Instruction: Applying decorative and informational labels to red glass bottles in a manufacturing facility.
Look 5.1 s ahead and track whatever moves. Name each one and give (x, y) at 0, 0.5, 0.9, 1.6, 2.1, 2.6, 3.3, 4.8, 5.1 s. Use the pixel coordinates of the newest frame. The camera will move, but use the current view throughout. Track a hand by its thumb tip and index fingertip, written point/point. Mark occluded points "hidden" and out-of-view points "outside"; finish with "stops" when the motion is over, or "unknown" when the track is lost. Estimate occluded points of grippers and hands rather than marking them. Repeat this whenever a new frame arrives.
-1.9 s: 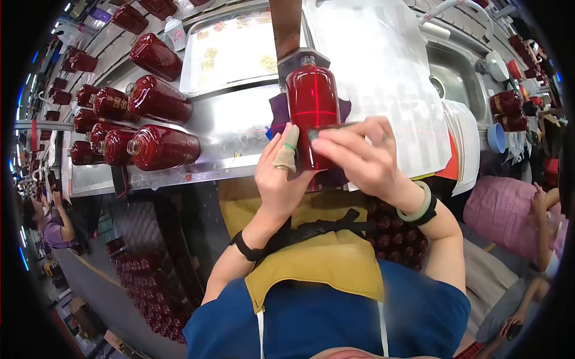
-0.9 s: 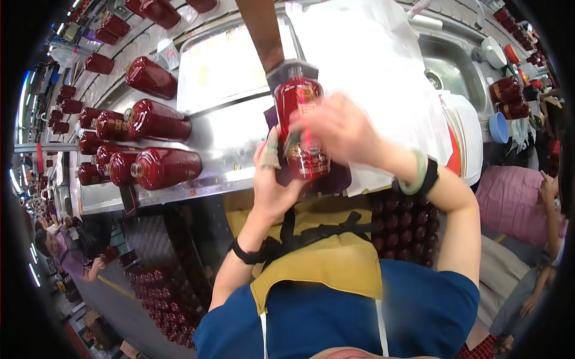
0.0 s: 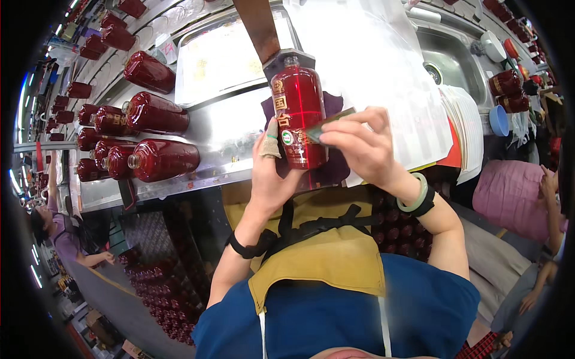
dark green squeegee card: (329, 125) (351, 124) (340, 125) (340, 128) (340, 129) (342, 128) (332, 136) (340, 130) (339, 131)
left hand: (303, 163)/(277, 120) (304, 162)/(287, 129) (304, 162)/(294, 132) (305, 163)/(280, 125) (291, 135)/(283, 110) (289, 133)/(274, 106) (305, 163)/(283, 128) (313, 164)/(288, 131) (291, 139)/(272, 107)
right hand: (335, 146)/(328, 138) (326, 127)/(333, 111) (314, 130)/(318, 106) (312, 132)/(321, 104) (311, 133)/(320, 104) (313, 133)/(320, 104) (329, 127)/(332, 116) (308, 139)/(323, 108) (312, 137)/(322, 108)

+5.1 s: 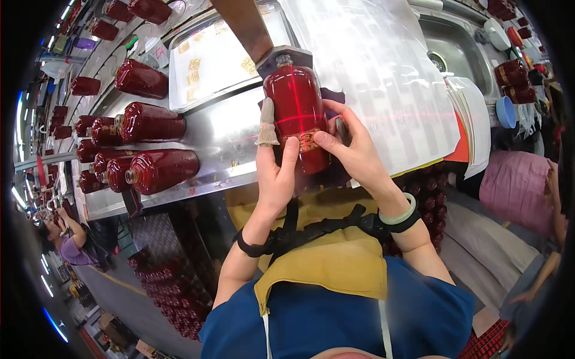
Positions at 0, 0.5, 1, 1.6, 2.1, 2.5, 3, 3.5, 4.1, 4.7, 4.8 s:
dark green squeegee card: (341, 130) (341, 131) (340, 131) (328, 144) (317, 156) (316, 151) (320, 149) (324, 148) (315, 155) (311, 93) (298, 151)
left hand: (290, 141)/(269, 107) (298, 143)/(275, 111) (301, 138)/(272, 104) (312, 159)/(287, 121) (311, 160)/(269, 115) (308, 159)/(272, 118) (305, 161)/(271, 118) (308, 165)/(270, 124) (310, 163)/(274, 126) (303, 163)/(265, 125) (305, 164)/(269, 123)
right hand: (312, 138)/(322, 106) (314, 137)/(322, 108) (341, 124)/(340, 108) (329, 174)/(312, 168) (329, 169)/(313, 166) (334, 163)/(320, 158) (332, 172)/(317, 171) (332, 165)/(318, 161) (327, 172)/(314, 165) (327, 112)/(318, 106) (317, 158)/(306, 155)

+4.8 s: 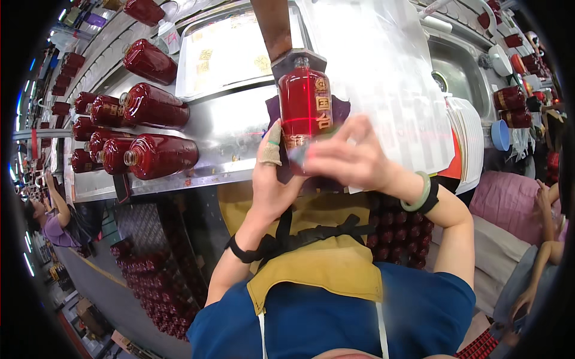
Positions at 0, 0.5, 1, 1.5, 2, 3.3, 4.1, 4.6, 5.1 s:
dark green squeegee card: (305, 151) (318, 118) (334, 125) (351, 132) (368, 140) (367, 130) (322, 161) (355, 134) (326, 150)
left hand: (307, 166)/(278, 121) (311, 166)/(284, 118) (307, 164)/(282, 119) (306, 166)/(283, 126) (301, 168)/(301, 155) (318, 173)/(305, 135) (304, 164)/(288, 129) (312, 163)/(288, 128) (302, 160)/(280, 120)
right hand: (323, 159)/(313, 156) (326, 143)/(317, 139) (327, 194)/(314, 187) (328, 191)/(315, 188) (360, 144)/(367, 133) (375, 122)/(376, 110) (331, 164)/(322, 160) (357, 141)/(357, 133) (337, 171)/(326, 166)

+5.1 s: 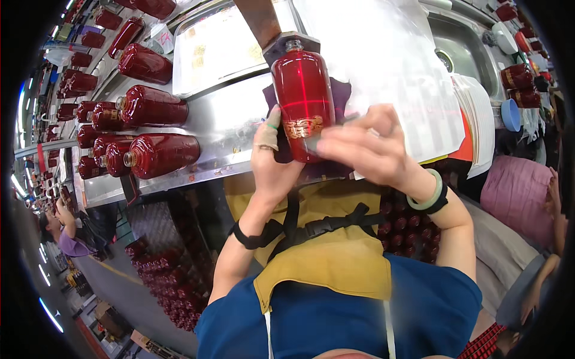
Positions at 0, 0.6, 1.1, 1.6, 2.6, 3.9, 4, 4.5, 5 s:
dark green squeegee card: (325, 135) (332, 120) (333, 120) (324, 158) hidden (353, 157) (361, 158) stops
left hand: (305, 147)/(278, 108) (309, 148)/(275, 107) (317, 152)/(279, 109) (315, 171)/(275, 112) (308, 154)/(278, 108) (303, 157)/(278, 114) stops
right hand: (339, 157)/(325, 152) (342, 149)/(330, 140) (333, 161)/(318, 149) (337, 154)/(327, 151) (467, 98)/(473, 109) (339, 156)/(340, 155) (336, 156)/(341, 155) (330, 157)/(340, 156) (330, 156)/(339, 156)

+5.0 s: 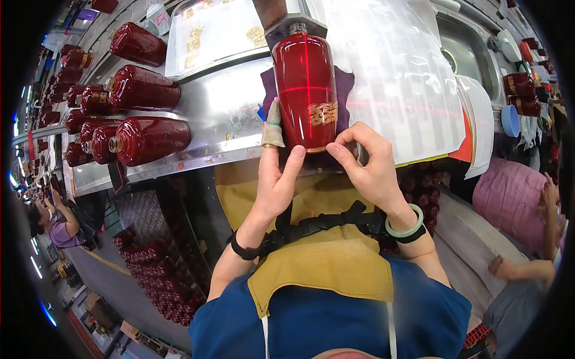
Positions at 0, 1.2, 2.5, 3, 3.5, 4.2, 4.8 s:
dark green squeegee card: (359, 153) (359, 152) (373, 148) stops
left hand: (303, 148)/(278, 105) (301, 153)/(278, 115) (296, 147)/(300, 144) (304, 143)/(304, 144) (297, 148)/(306, 147) (299, 147)/(302, 142) (296, 142)/(294, 139)
right hand: (330, 147)/(340, 148) (330, 148)/(341, 149) (344, 146)/(352, 143) (341, 145)/(349, 143) (346, 144)/(354, 143) (344, 145)/(354, 144) (341, 149)/(350, 147)

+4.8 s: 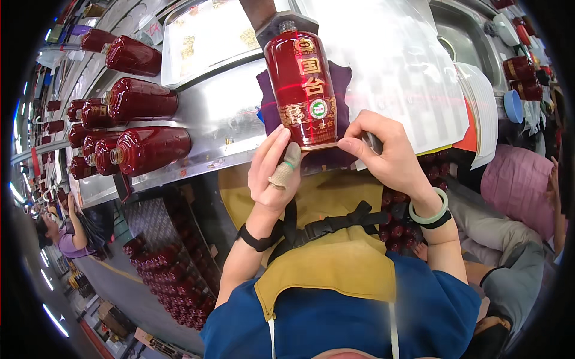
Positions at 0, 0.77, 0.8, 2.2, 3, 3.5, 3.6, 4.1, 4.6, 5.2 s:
dark green squeegee card: (374, 143) (375, 140) (375, 140) (371, 138) (371, 139) (372, 140) (372, 140) (365, 142) (365, 144) (361, 139)
left hand: (295, 143)/(291, 139) (294, 143)/(290, 139) (295, 144)/(291, 139) (313, 146)/(314, 144) (305, 143)/(307, 140) (300, 149)/(307, 145) (304, 148)/(311, 144) (297, 147)/(296, 141) (299, 149)/(309, 144) (298, 145)/(301, 144)
right hand: (340, 146)/(350, 144) (343, 143)/(353, 139) (344, 142)/(353, 139) (341, 140)/(351, 138) (340, 140)/(349, 138) (340, 142)/(350, 138) (340, 141)/(350, 137) (333, 142)/(343, 141) (333, 144)/(342, 142) (328, 138)/(342, 138)

